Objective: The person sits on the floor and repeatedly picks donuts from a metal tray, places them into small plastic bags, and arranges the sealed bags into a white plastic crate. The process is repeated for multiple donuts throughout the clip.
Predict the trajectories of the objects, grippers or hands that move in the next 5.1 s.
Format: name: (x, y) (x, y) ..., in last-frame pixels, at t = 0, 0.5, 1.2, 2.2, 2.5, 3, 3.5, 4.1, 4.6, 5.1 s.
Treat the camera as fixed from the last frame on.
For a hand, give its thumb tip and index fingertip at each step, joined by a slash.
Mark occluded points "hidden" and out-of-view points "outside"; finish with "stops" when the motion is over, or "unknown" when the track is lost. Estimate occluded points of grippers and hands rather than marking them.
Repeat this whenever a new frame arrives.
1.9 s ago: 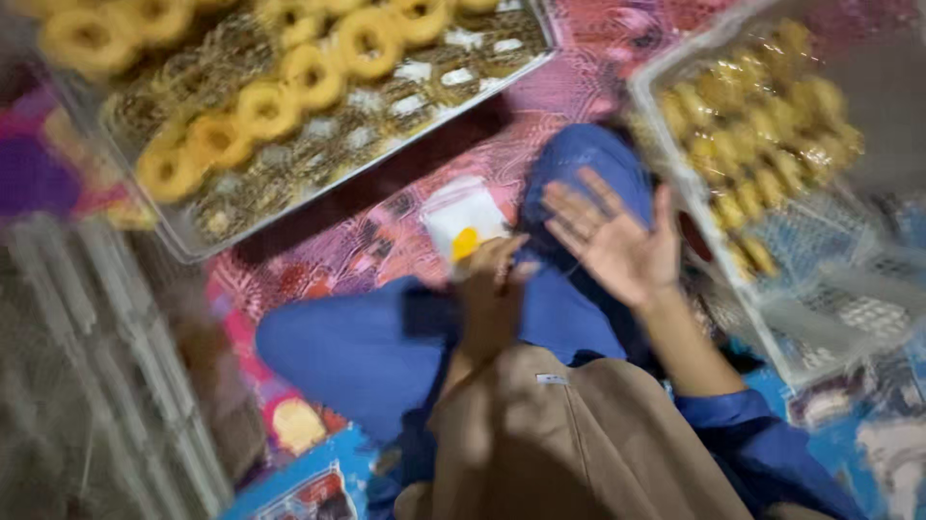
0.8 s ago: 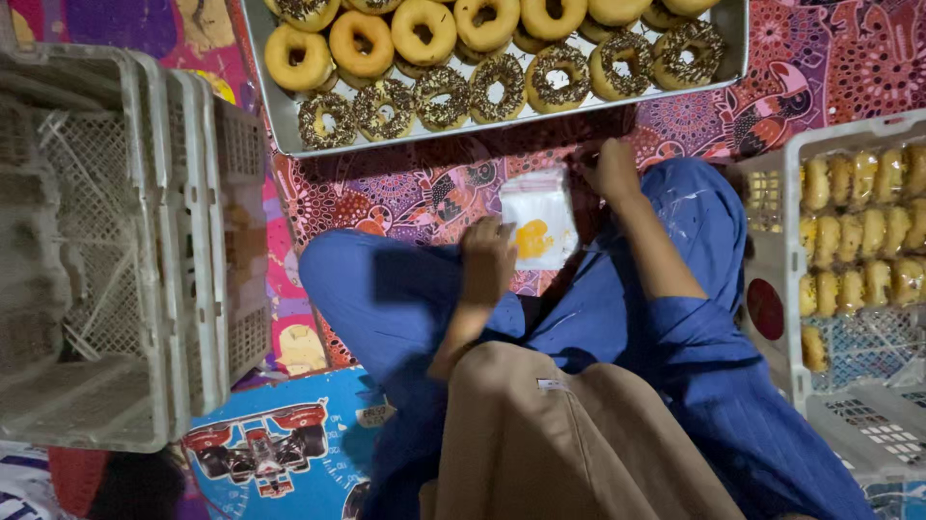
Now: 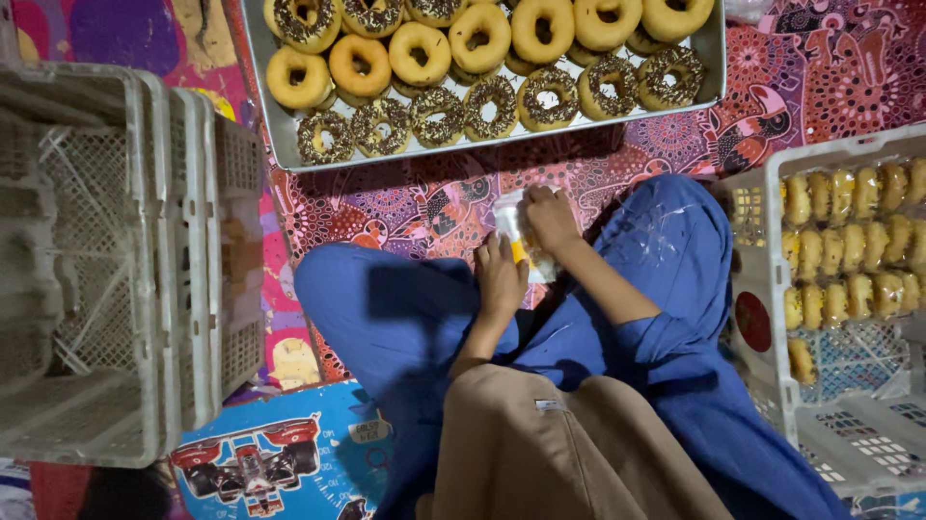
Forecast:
chocolate sprinkle donut: hidden outside outside (454, 233) (440, 246) (451, 244) (548, 277) (501, 300) (424, 259) (427, 262)
clear plastic bag with yellow logo: (521, 238) (529, 249) (339, 221) (410, 193) (408, 216) (448, 230) (544, 264) (503, 297) (425, 251) (426, 262)
left hand: (527, 262)/(503, 234) (539, 220)/(545, 228) (286, 219)/(307, 202) (355, 205)/(361, 171) (404, 251)/(366, 169) (451, 258)/(447, 174) (561, 298)/(523, 281) (497, 332)/(486, 326) (388, 228)/(391, 228) (398, 256)/(392, 268)
right hand: (530, 213)/(528, 203) (547, 257)/(536, 242) (430, 76)/(460, 54) (455, 267)/(472, 218) (453, 291)/(460, 228) (497, 274)/(515, 241) (585, 265)/(608, 241) (537, 296)/(553, 311) (441, 221)/(448, 215) (502, 240)/(501, 235)

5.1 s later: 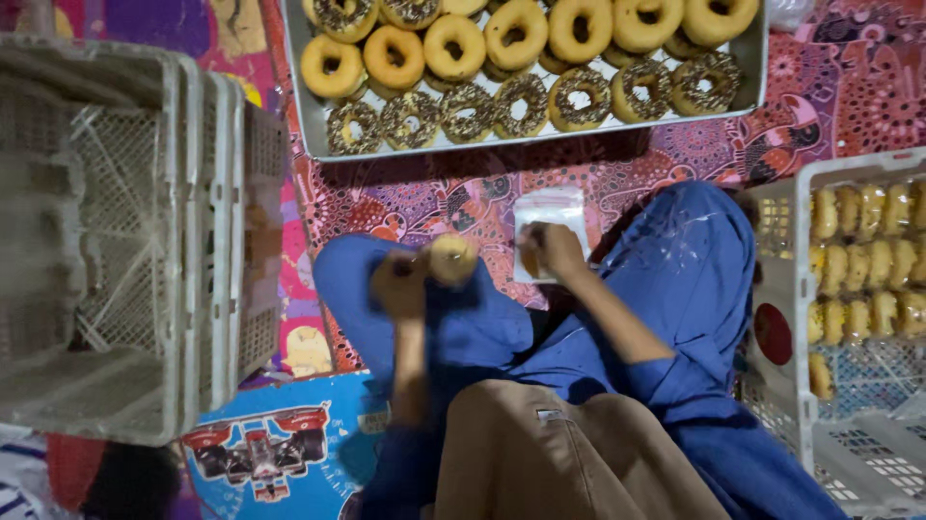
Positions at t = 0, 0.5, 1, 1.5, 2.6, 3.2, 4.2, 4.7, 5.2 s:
chocolate sprinkle donut: (451, 260) (487, 199) (487, 199) (487, 199) (487, 199) (487, 199) hidden hidden hidden
chocolate sprinkle donut: (409, 7) (409, 7) (409, 7) outside (585, 366) (513, 351) (484, 196) stops
clear plastic bag with yellow logo: (450, 260) (486, 199) (486, 199) (486, 199) (486, 199) (486, 199) hidden hidden hidden
clear plastic bag with yellow logo: (548, 235) (549, 241) (436, 217) (320, 198) (575, 337) (506, 341) (484, 196) stops
clear plastic bag with yellow logo: hidden hidden (551, 234) (551, 234) (551, 234) (551, 234) (546, 237) (548, 213) (220, 243)
left hand: (424, 252)/(417, 264) (544, 217)/(529, 188) (387, 221)/(414, 198) (277, 205)/(294, 182) (557, 318)/(535, 308) (485, 346)/(478, 344) (470, 201)/(463, 198) (568, 255)/(580, 228) (188, 258)/(194, 228)
right hand: (526, 242)/(525, 238) (563, 242)/(558, 241) (469, 286)/(441, 234) (412, 33)/outside (590, 324)/(589, 296) (625, 225)/(635, 202) (559, 213)/(562, 206) (562, 254)/(553, 223) (372, 64)/(394, 66)

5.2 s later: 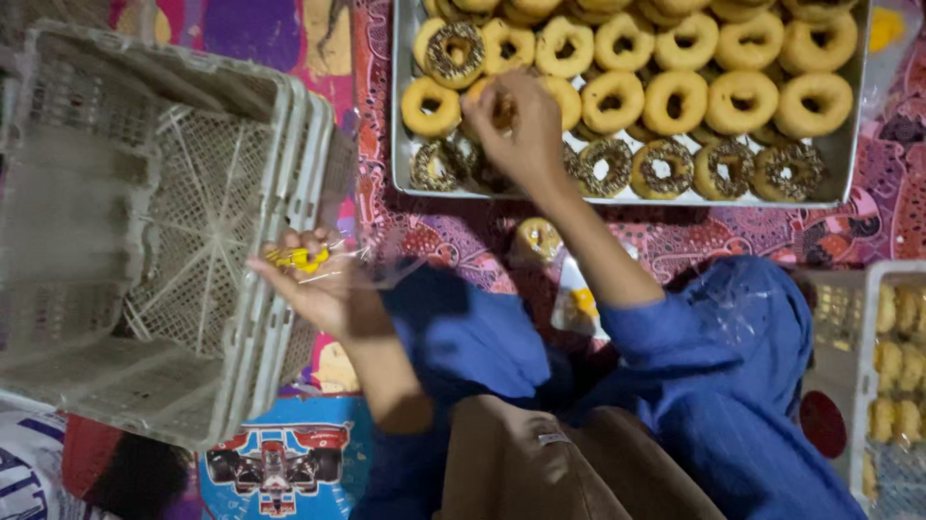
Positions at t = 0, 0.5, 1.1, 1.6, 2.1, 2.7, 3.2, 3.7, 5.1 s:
chocolate sprinkle donut: hidden hidden hidden hidden hidden hidden (551, 253) outside hidden
chocolate sprinkle donut: (538, 238) (538, 238) (538, 238) (538, 238) (538, 238) (538, 238) (554, 249) outside hidden
chocolate sprinkle donut: (454, 53) (507, 225) (570, 292) (665, 361) (586, 418) (478, 312) (550, 243) outside hidden
clear plastic bag with yellow logo: hidden hidden hidden hidden hidden hidden (552, 253) outside hidden
clear plastic bag with yellow logo: (538, 238) (538, 238) (538, 238) (538, 238) (538, 238) (538, 238) (554, 249) outside hidden
clear plastic bag with yellow logo: (315, 261) (393, 220) (595, 348) (744, 449) (664, 499) (487, 316) (567, 244) outside hidden
clear plastic bag with yellow logo: (582, 298) (582, 298) (582, 298) (582, 298) (582, 298) (582, 298) (582, 298) (582, 298) (600, 281)
left hand: (276, 270)/(285, 242) (342, 213)/(371, 177) (513, 299)/(498, 249) (642, 392)/(645, 392) (585, 442)/(579, 406) (459, 314)/(457, 323) (533, 222)/(535, 222) (745, 340)/(732, 284) (578, 278)/(567, 258)
right hand: (473, 105)/(491, 109) (495, 275)/(577, 154) (580, 335)/(612, 283) (688, 414)/(684, 395) (711, 320)/(711, 278) (502, 313)/(502, 317) (563, 244)/(579, 234) (904, 432)/outside (602, 279)/(601, 274)

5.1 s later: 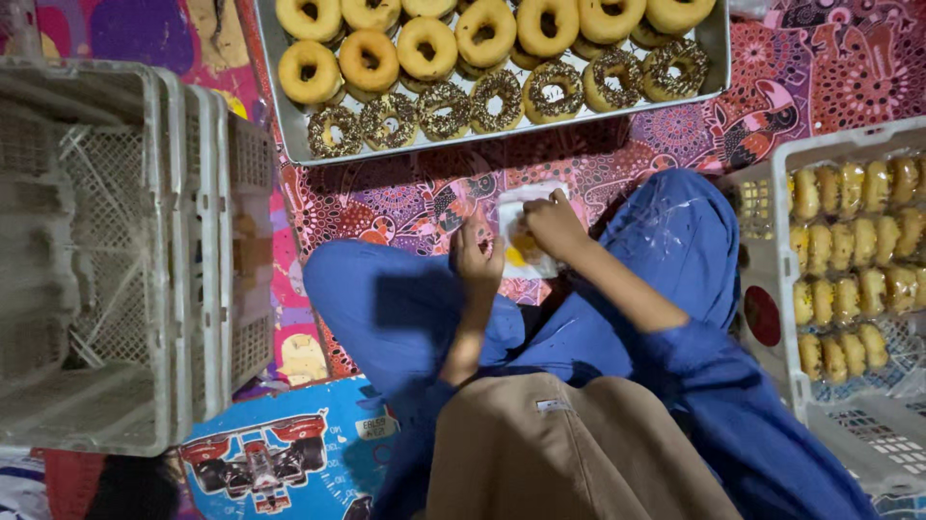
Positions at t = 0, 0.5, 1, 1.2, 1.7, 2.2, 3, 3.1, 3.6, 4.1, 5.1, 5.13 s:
golden donut with sprinkles on one side: (679, 7) (679, 7) (665, 3) (592, 147) (448, 233) (532, 305) (441, 331) (444, 332) (448, 326) (444, 318) (432, 312) (433, 313)
clear plastic bag with yellow logo: (528, 234) (515, 203) (423, 208) (439, 197) (445, 234) (533, 307) (440, 323) (442, 323) (446, 317) (443, 309) (431, 304) (431, 305)
left hand: (505, 235)/(492, 218) (468, 221)/(482, 182) (392, 212)/(422, 190) (404, 202)/(429, 183) (444, 229)/(436, 185) (518, 279)/(504, 286) (398, 299)/(398, 293) (403, 302)/(402, 299) (409, 296)/(411, 290) (406, 291)/(406, 282) (397, 286)/(395, 279) (397, 287)/(395, 279)
right hand: (530, 231)/(529, 228) (535, 270)/(514, 222) (660, 16)/outside (599, 181)/(636, 104) (495, 259)/(490, 229) (563, 272)/(565, 264) (600, 185)/(600, 191) (596, 177)/(597, 189) (606, 163)/(626, 163) (694, 4)/outside (736, 8)/outside (743, 11)/(764, 0)

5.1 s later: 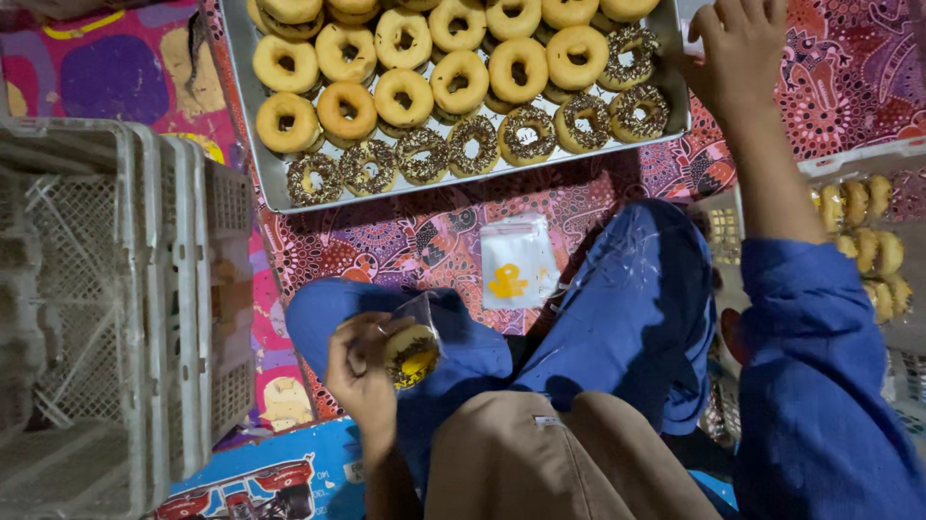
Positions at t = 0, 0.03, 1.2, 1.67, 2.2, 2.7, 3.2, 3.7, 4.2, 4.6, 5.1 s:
golden donut with sprinkles on one side: (411, 355) (411, 356) (377, 346) (345, 327) (442, 239) stops
golden donut with sprinkles on one side: (577, 58) (577, 58) (577, 58) (577, 58) (577, 58) (577, 58) (570, 63) (526, 238) (401, 264) (530, 383) (530, 379)
clear plastic bag with yellow logo: (409, 347) (410, 347) (374, 334) (348, 327) (442, 239) stops
clear plastic bag with yellow logo: (517, 264) (517, 264) (517, 264) (517, 264) (506, 266) (551, 256) (399, 266) (421, 249) (400, 287) (524, 389) (528, 404)
left hand: (374, 329)/(372, 322) (375, 330)/(372, 322) (335, 285)/(341, 286) (318, 341)/(320, 344) (440, 248)/(427, 224) (539, 287)/(554, 255) (359, 260)/(383, 252) (387, 228)/(409, 216) (400, 263)/(391, 211) (484, 307)/(501, 293) (527, 367)/(519, 361)
right hand: (691, 54)/(709, 44) (697, 57)/(716, 48) (398, 279)/(405, 285) (417, 306)/(418, 312) (509, 259)/(508, 254) (529, 297)/(528, 257) (541, 61)/(605, 39) (538, 257)/(555, 200) (465, 304)/(447, 268) (535, 344)/(535, 328) (547, 367)/(549, 375)

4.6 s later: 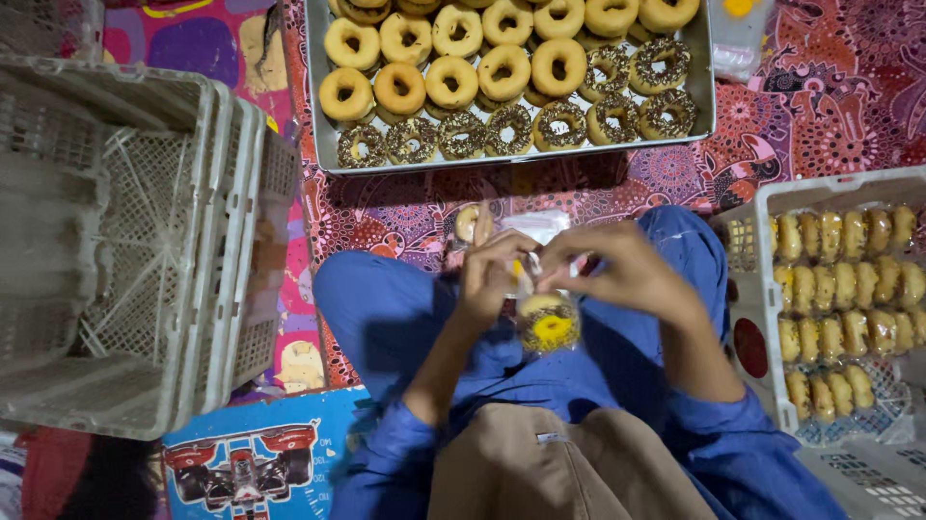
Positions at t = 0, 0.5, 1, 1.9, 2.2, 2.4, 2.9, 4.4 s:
golden donut with sprinkles on one side: (548, 322) (553, 293) (443, 265) (471, 215) stops
clear plastic bag with yellow logo: (546, 311) (552, 294) (443, 257) (471, 213) stops
clear plastic bag with yellow logo: (534, 235) (534, 235) (534, 235) (526, 231) (543, 248) (530, 250) (519, 237) (407, 180)
left hand: (512, 256)/(529, 245) (551, 286)/(545, 272) (416, 229)/(416, 234) (472, 217)/(449, 200) (521, 211)/(539, 216) (523, 213)/(545, 223) (507, 220)/(514, 210) (373, 181)/(391, 167)
right hand: (557, 287)/(558, 272) (568, 296)/(569, 300) (475, 259)/(472, 230) (519, 213)/(516, 205) (541, 219)/(550, 199) (529, 256)/(526, 245) (551, 254)/(549, 232) (538, 70)/(584, 69)

